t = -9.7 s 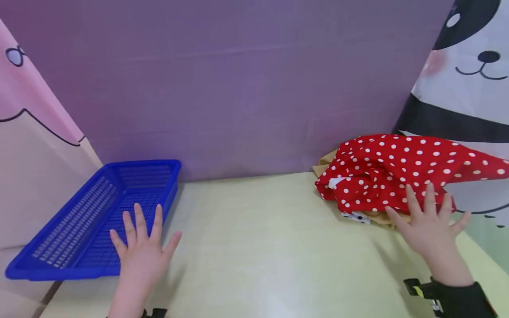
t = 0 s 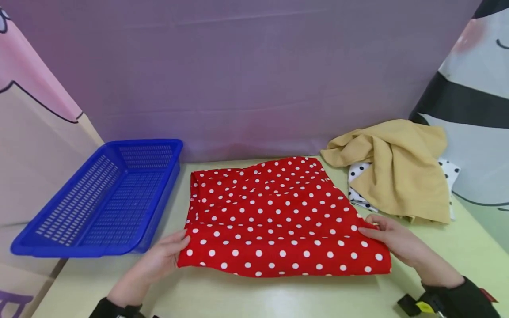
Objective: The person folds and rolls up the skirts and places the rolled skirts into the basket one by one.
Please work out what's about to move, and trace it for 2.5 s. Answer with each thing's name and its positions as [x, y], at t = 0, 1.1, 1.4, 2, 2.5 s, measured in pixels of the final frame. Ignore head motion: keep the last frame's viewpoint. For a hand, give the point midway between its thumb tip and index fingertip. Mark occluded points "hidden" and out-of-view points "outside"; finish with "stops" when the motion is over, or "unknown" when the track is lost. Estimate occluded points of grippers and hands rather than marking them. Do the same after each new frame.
red skirt with white polka dots: [277, 223] [270, 228] [267, 221] [270, 206] [269, 196]
left hand: [202, 234] [216, 283] [211, 270] [199, 209] [200, 175]
right hand: [361, 232] [331, 286] [341, 272] [355, 199] [332, 154]

